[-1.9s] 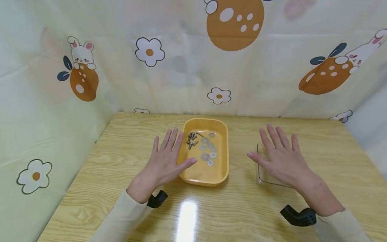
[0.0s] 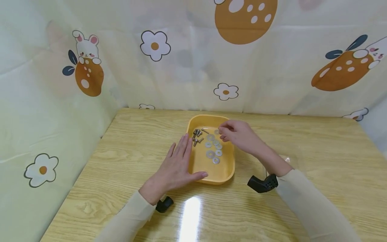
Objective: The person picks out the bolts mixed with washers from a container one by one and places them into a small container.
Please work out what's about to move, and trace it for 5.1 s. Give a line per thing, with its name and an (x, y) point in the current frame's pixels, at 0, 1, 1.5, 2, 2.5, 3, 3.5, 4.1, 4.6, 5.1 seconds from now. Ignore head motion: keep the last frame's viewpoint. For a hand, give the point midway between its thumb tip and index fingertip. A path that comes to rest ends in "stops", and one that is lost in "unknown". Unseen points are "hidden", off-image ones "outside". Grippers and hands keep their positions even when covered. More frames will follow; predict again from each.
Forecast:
right hand: (224, 129) (212, 130) (211, 135) (208, 137) (207, 139) (209, 138) (207, 140) (205, 139) stops

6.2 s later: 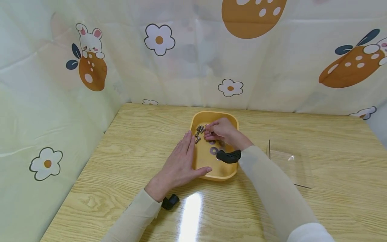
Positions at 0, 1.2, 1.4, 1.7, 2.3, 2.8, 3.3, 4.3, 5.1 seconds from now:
small silver bolt: (207, 132) (214, 130) (221, 129) (232, 131) (262, 138) (284, 143) (286, 146) hidden hidden
right hand: (212, 129) (217, 125) (223, 124) (234, 127) (263, 132) (283, 136) (287, 140) (281, 147) (284, 143)

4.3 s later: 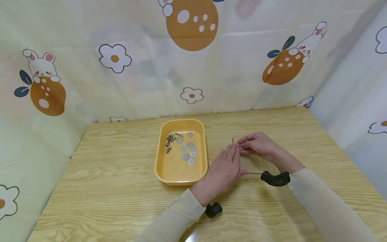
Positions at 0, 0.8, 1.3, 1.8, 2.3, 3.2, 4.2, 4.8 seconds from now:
left hand: (247, 157) (245, 157) (247, 157) (247, 157) (246, 157) (233, 150) (187, 145) (178, 152)
right hand: (244, 142) (245, 138) (247, 139) (249, 139) (249, 139) (250, 134) (223, 128) (205, 130)

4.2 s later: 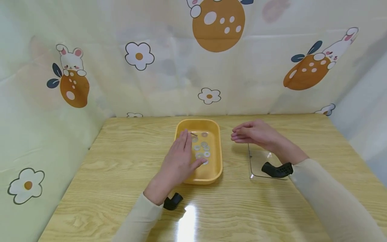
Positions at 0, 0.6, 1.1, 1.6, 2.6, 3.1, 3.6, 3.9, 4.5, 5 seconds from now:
large silver bolt: (183, 148) (183, 148) (183, 148) (183, 148) (183, 148) hidden hidden hidden (189, 141) (209, 136)
left hand: (203, 145) (193, 151) (193, 157) stops
right hand: (239, 131) (221, 131) (207, 135) (196, 141) (189, 141) (186, 143) (186, 143) (186, 143) (195, 136) (215, 133)

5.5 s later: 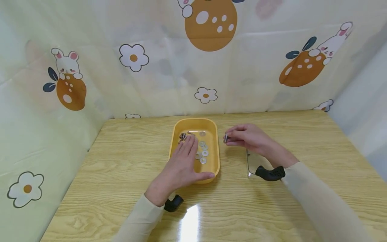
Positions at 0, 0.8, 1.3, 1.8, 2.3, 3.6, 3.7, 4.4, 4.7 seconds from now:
large silver bolt: (226, 138) (257, 141) (272, 144) (271, 147) (270, 149) (266, 167) stops
left hand: (211, 155) (236, 156) (254, 161) (261, 161) (258, 161) (258, 158) (258, 157) (242, 150) (230, 147)
right hand: (232, 134) (263, 136) (276, 139) (274, 141) (274, 142) (271, 138) (270, 136) (254, 131) (246, 130)

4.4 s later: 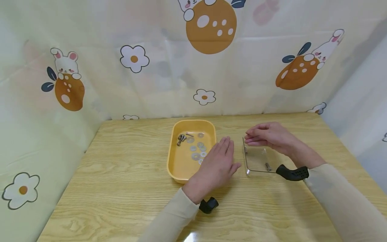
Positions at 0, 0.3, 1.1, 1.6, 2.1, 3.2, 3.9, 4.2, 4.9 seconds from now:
left hand: (241, 151) (229, 148) (203, 147) unknown
right hand: (252, 132) (245, 131) (225, 131) (212, 133) (203, 134) (189, 138) (185, 138) stops

